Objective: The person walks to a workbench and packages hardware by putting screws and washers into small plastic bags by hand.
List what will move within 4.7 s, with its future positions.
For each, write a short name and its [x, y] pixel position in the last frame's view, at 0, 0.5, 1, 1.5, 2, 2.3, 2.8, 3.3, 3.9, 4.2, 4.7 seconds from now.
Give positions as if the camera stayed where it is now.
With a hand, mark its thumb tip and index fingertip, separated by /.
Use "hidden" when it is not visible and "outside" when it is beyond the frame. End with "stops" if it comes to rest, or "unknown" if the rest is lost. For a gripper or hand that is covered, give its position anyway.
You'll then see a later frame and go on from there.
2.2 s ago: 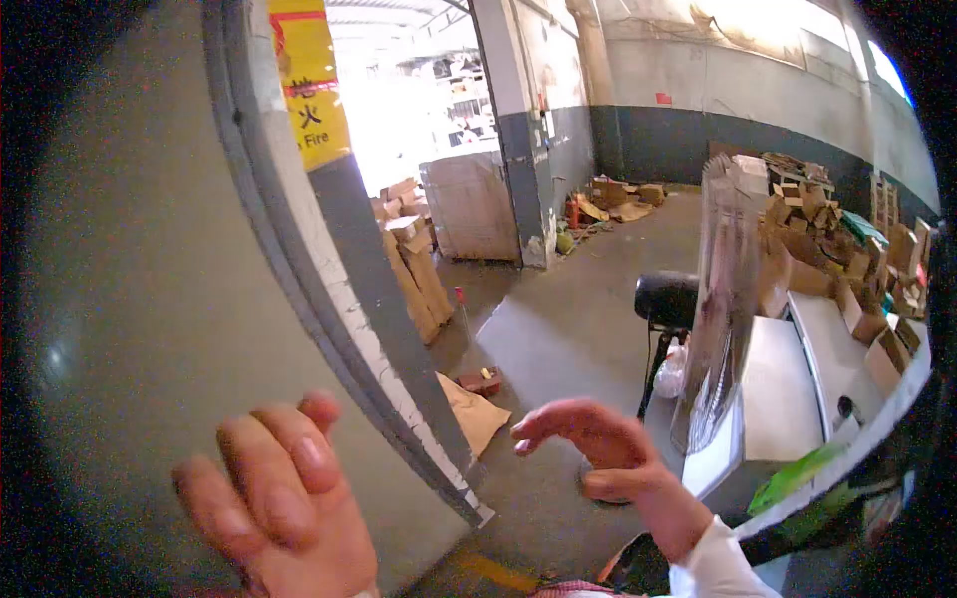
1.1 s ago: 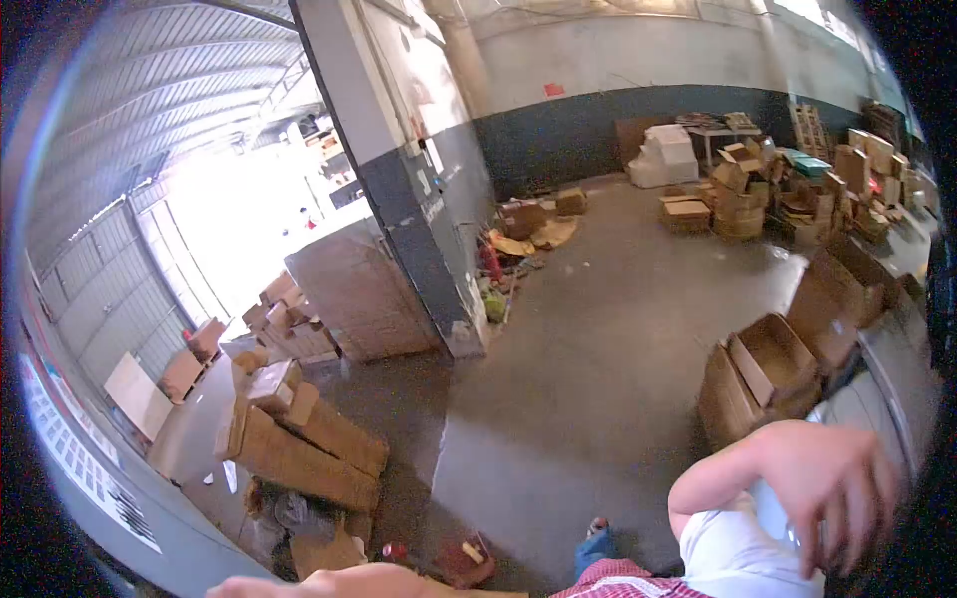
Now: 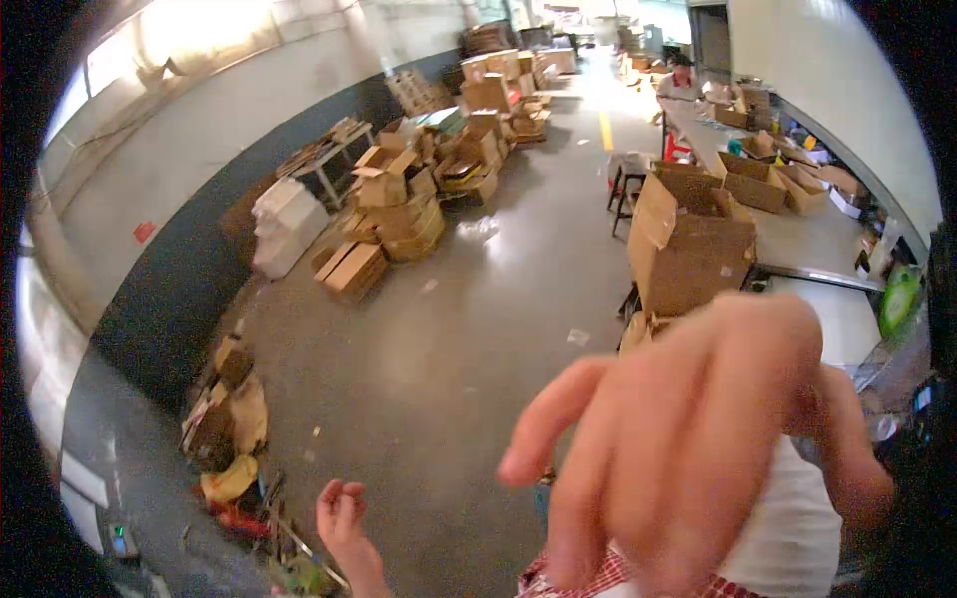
left hand: [342, 497]/[336, 485] [383, 343]/[384, 340] [445, 275]/[445, 277] [512, 231]/[511, 238] [549, 179]/[549, 186] [568, 168]/[567, 175] [625, 148]/[623, 153] [656, 143]/[652, 144] [681, 155]/[678, 156] [682, 156]/[680, 157] [665, 154]/[664, 156]
right hand: [854, 496]/[768, 522] [492, 118]/[515, 141] [483, 208]/[488, 208] [558, 215]/[557, 223] [594, 159]/[589, 162] [606, 175]/[606, 181] [643, 165]/[644, 173] [667, 179]/[668, 188] [678, 168]/[678, 176] [678, 173]/[678, 181] [658, 164]/[661, 170]

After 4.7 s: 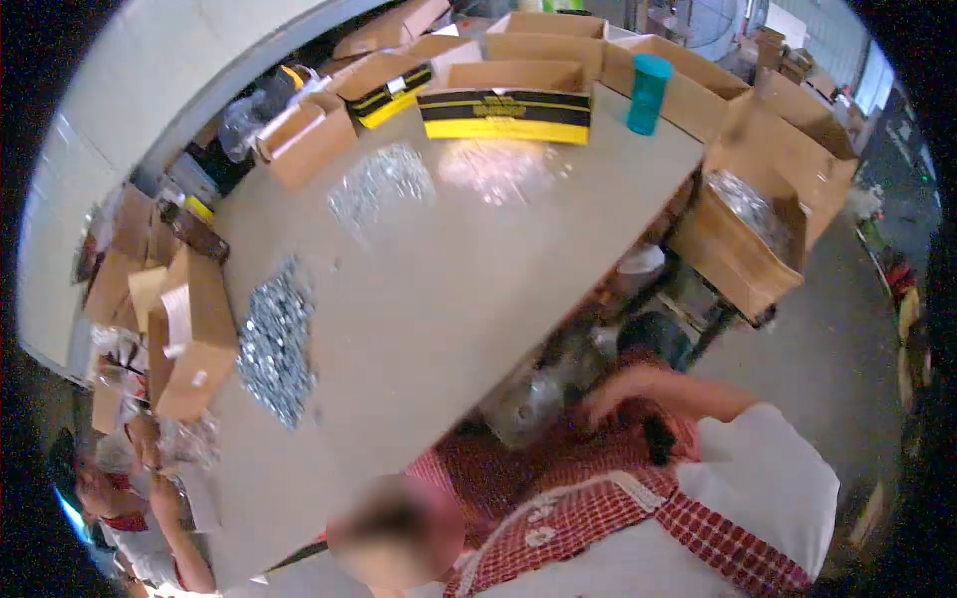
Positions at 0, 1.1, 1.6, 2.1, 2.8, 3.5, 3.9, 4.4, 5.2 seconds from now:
small clear plastic zip bag: hidden hidden hidden hidden [495, 193] [356, 292] [381, 317] stops
left hand: [447, 496]/[453, 498] outside outside [193, 524]/[174, 471] [394, 323]/[394, 307] [366, 312]/[354, 316] [367, 315]/[361, 306] [362, 317]/[350, 296] [375, 306]/[393, 320]
right hand: [600, 434]/[587, 428] [733, 24]/outside [491, 188]/[469, 136] [522, 201]/[527, 195] [505, 193]/[511, 189] [360, 279]/[357, 269] [384, 302]/[374, 296] [387, 323]/[393, 320] [386, 324]/[391, 321]

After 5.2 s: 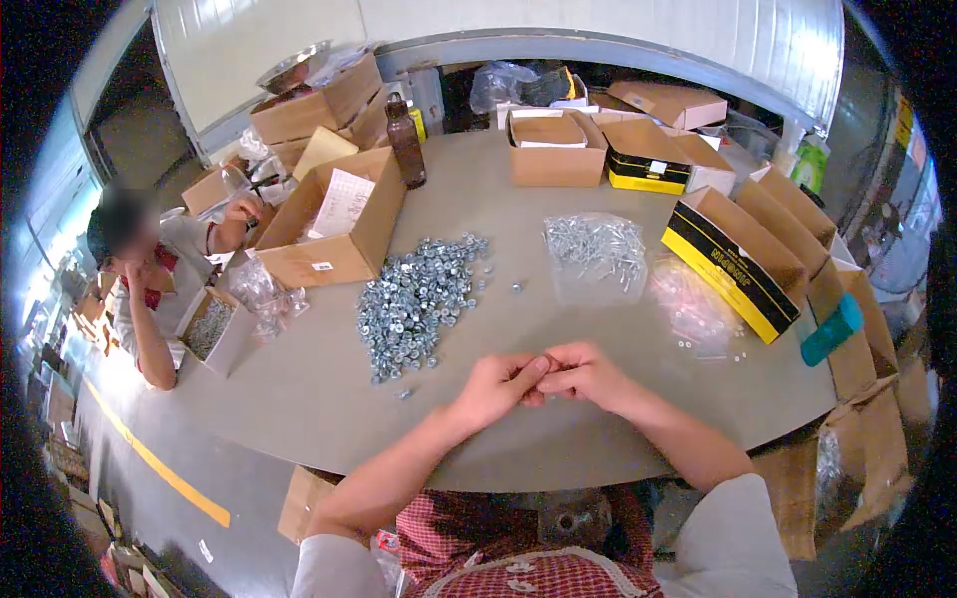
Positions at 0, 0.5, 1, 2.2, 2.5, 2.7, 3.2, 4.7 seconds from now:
small clear plastic zip bag: [539, 374] [542, 375] [544, 371] [546, 363] [533, 353] [527, 344] [536, 335] [514, 313]
left hand: [544, 363]/[544, 381] [539, 361]/[539, 380] [533, 367]/[524, 373] [543, 377]/[528, 375] [534, 364]/[521, 369] [519, 348]/[514, 359] [514, 325]/[518, 339] [494, 319]/[491, 310]
right hand: [541, 384]/[546, 385] [544, 366]/[554, 375] [543, 373]/[551, 367] [558, 364]/[565, 354] [555, 374]/[545, 363] [543, 376]/[537, 367] [560, 353]/[559, 349] [548, 364]/[540, 334]

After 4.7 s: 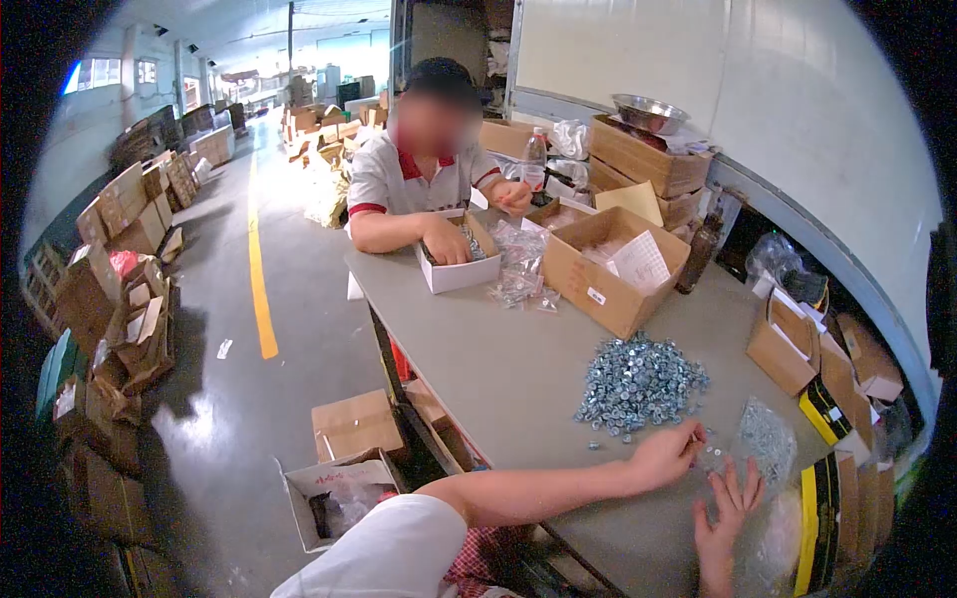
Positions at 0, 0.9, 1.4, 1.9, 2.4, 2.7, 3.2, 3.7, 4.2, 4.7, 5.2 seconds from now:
left hand: [697, 446]/[697, 437] [697, 445]/[699, 418] [684, 498]/[733, 449] [685, 478]/[705, 451] [676, 501]/[696, 481] [668, 507]/[695, 484] [661, 515]/[698, 493] [670, 488]/[668, 475] outside outside outside
right hand: [702, 502]/[715, 479] [740, 491]/[780, 457] [691, 506]/[724, 465] [671, 518]/[696, 478] [655, 531]/[671, 499] [657, 532]/[671, 498] [649, 539]/[668, 502] [704, 513]/[704, 502] [678, 508]/[679, 497] [687, 504]/[689, 483] [675, 450]/[706, 424]

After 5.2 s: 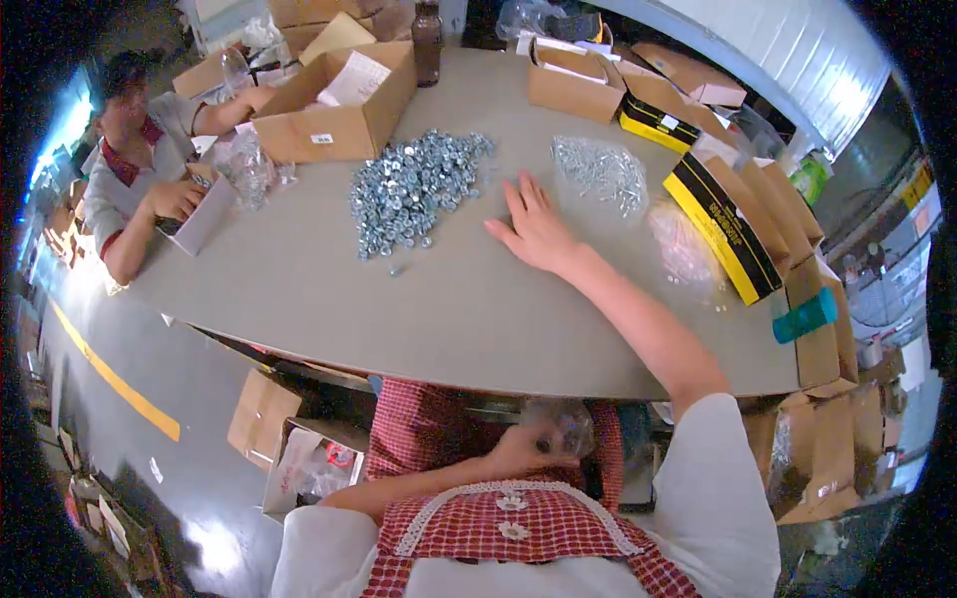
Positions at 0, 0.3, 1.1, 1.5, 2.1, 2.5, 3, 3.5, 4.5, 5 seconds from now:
small bunch of metal washers: hidden hidden [515, 271] [499, 261] [541, 277] [540, 282] [552, 302] [579, 382] hidden hidden
left hand: [572, 462]/[555, 444] [568, 467]/[556, 450] [563, 451]/[553, 431] [558, 451]/[554, 430] [563, 443]/[552, 428] [561, 444]/[557, 421] [564, 445]/[560, 425] [567, 451]/[559, 435] [559, 446]/[560, 423] [558, 444]/[552, 420]
right hand: [493, 225]/[510, 182] [444, 207]/[462, 163] [550, 296]/[530, 242] [510, 274]/[497, 240] [552, 283]/[529, 264] [561, 284]/[531, 277] [566, 301]/[538, 298] [588, 387]/[570, 383] [552, 227]/[573, 204] [565, 183]/[594, 160]

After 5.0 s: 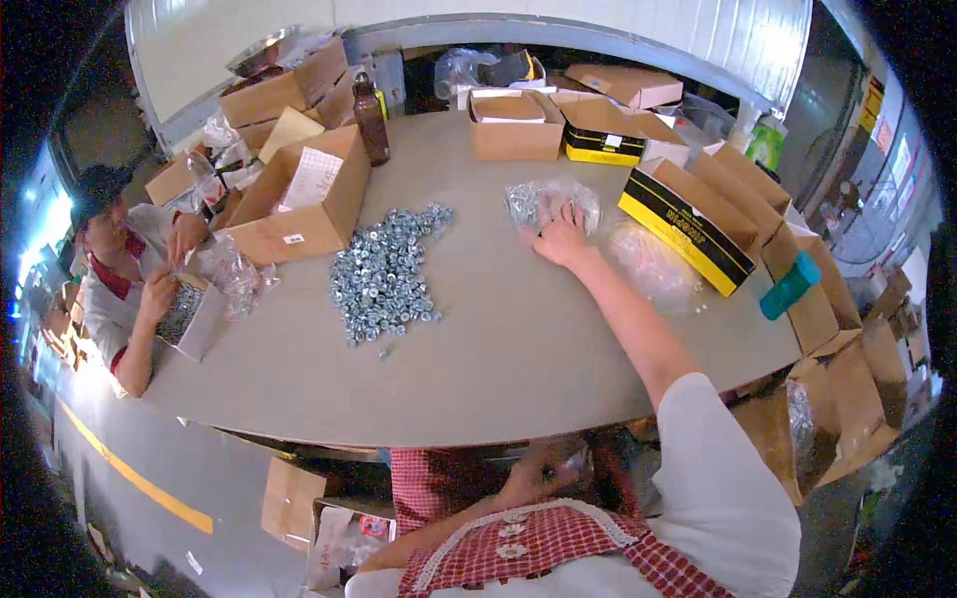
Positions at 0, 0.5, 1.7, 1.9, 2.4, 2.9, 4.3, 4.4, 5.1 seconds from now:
small clear plastic zip bag: hidden hidden hidden hidden hidden hidden [528, 402] [530, 395] [677, 413]
small bunch of silver screws: hidden [559, 292] [576, 296] [579, 301] [576, 406] hidden hidden hidden hidden
left hand: [571, 476]/[561, 455] [574, 477]/[561, 465] [572, 478]/[562, 450] [572, 473]/[559, 459] [574, 478]/[567, 458] [570, 477]/[565, 453] [511, 391]/[512, 386] [517, 392]/[518, 388] [556, 376]/[556, 379]
right hand: [523, 233]/[546, 202] [539, 348]/[543, 298] [592, 301]/[580, 284] [590, 305]/[579, 293] [593, 409]/[582, 401] [586, 440]/[580, 432] [542, 393]/[546, 380] [540, 396]/[542, 383] [705, 395]/[694, 391]

